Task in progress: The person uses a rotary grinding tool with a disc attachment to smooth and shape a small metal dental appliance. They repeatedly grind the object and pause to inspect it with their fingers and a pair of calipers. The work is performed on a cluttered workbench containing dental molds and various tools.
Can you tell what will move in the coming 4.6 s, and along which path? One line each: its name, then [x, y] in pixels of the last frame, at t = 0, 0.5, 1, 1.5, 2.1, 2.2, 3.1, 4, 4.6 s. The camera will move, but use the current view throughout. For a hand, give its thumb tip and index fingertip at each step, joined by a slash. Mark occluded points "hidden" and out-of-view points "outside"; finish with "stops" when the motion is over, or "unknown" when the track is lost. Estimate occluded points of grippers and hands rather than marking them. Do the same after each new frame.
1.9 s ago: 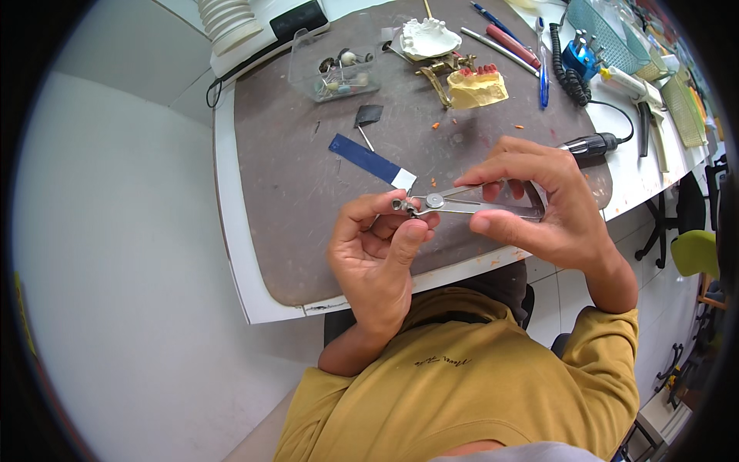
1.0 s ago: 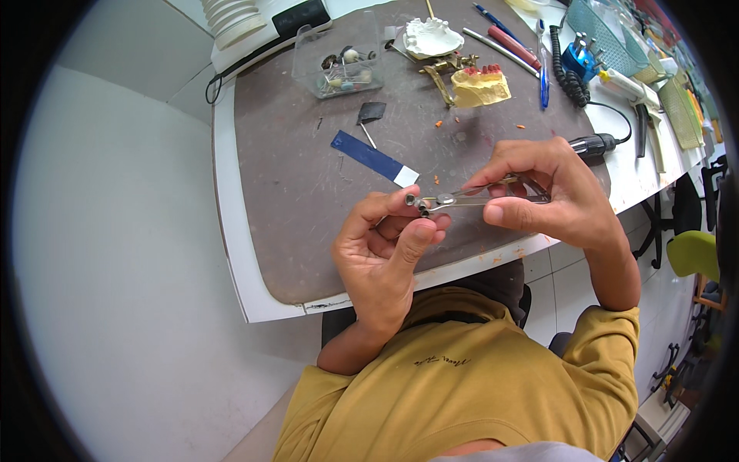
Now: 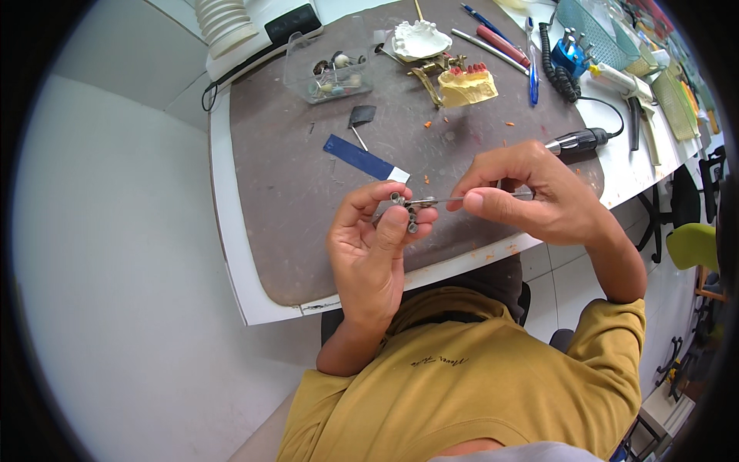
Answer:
small metal dental bridge: [408, 210] [409, 214] [400, 207] [385, 198] [393, 204] [389, 203] [386, 208] [387, 223] [386, 224]
steel dental caliper: [460, 200] [461, 204] [462, 209] [460, 212] [466, 202] [466, 199] [427, 186] stops
rotary grinding handpiece with disc: [570, 143] [570, 143] [570, 143] [570, 143] [570, 143] [570, 143] [549, 158] [449, 194] [451, 196]
left hand: [399, 211]/[390, 184] [397, 212]/[393, 192] [382, 201]/[386, 182] [372, 194]/[374, 179] [374, 203]/[366, 180] [369, 201]/[361, 178] [377, 219]/[365, 187] [395, 231]/[366, 217] [399, 231]/[369, 216]
right hand: [468, 201]/[472, 203] [466, 203]/[476, 217] [465, 181]/[466, 232] [457, 167]/[459, 231] [475, 209]/[479, 203] [475, 210]/[481, 199] [546, 161]/[546, 139] [413, 233]/[461, 191] [416, 230]/[461, 192]

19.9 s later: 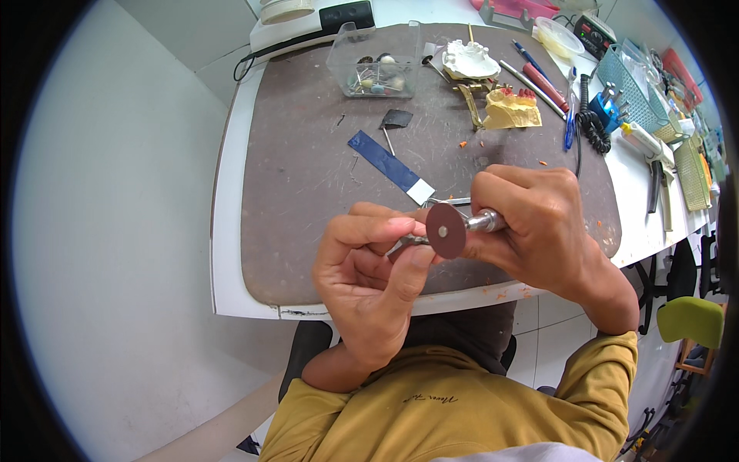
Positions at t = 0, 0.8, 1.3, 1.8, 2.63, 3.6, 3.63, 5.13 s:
small metal dental bridge: [413, 240] [410, 221] [405, 221] [413, 219] [408, 218] [394, 222] [396, 221] [425, 229]
steel dental caliper: [462, 201] [462, 201] [462, 201] [462, 201] [480, 220] [498, 252] stops
rotary grinding handpiece with disc: [492, 221] [557, 175] [549, 173] [548, 173] [565, 183] stops
left hand: [423, 257]/[397, 222] [402, 236]/[384, 198] [399, 232]/[380, 197] [403, 229]/[389, 196] [392, 230]/[382, 201] [385, 239]/[374, 196] [387, 238]/[377, 194] [424, 244]/[407, 214]
right hand: [441, 252]/[495, 216] [559, 186]/[554, 168] [547, 180]/[542, 156] [548, 177]/[542, 158] [495, 238]/[500, 197] [524, 224]/[473, 235] [525, 225]/[475, 238] [498, 280]/[494, 213]

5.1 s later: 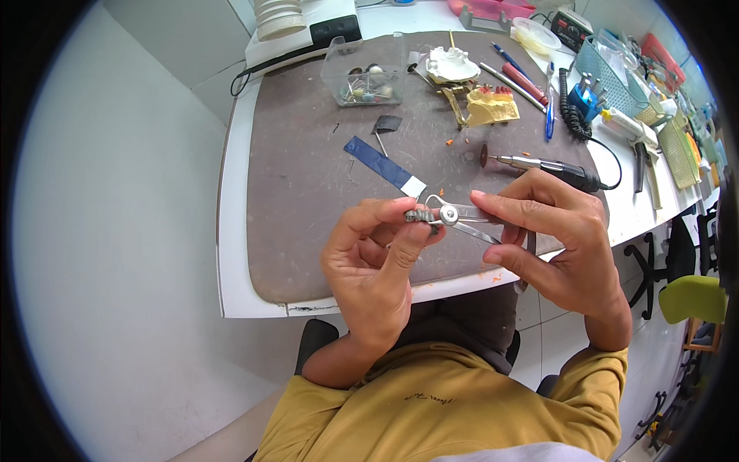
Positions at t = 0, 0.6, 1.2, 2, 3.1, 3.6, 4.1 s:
steel dental caliper: [483, 225] [478, 229] [496, 239] [490, 217] [483, 214] [484, 214] [492, 216]
right hand: [491, 261]/[480, 197] [483, 262]/[474, 203] [479, 216]/[461, 248] [488, 236]/[483, 188] [482, 231]/[470, 182] [474, 236]/[472, 175] [476, 239]/[487, 166]

